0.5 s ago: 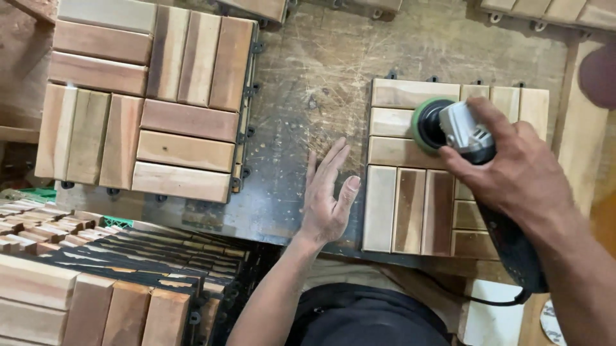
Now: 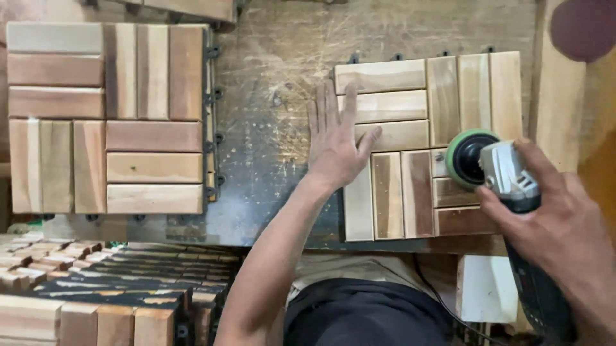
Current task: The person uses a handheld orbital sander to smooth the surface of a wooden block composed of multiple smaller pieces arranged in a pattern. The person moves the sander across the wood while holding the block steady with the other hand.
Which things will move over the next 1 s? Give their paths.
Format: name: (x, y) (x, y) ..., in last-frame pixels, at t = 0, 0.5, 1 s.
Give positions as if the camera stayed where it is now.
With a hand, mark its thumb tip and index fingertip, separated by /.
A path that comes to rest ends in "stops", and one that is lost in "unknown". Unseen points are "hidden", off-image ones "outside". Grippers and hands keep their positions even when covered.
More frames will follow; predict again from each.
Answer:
handheld sander with green pad: (515, 221) (546, 142) (420, 120)
left hand: (378, 128)/(350, 83) (366, 112)/(340, 76) (349, 108)/(318, 75)
right hand: (484, 199)/(517, 140) (523, 76)/(575, 29) (377, 62)/(410, 13)

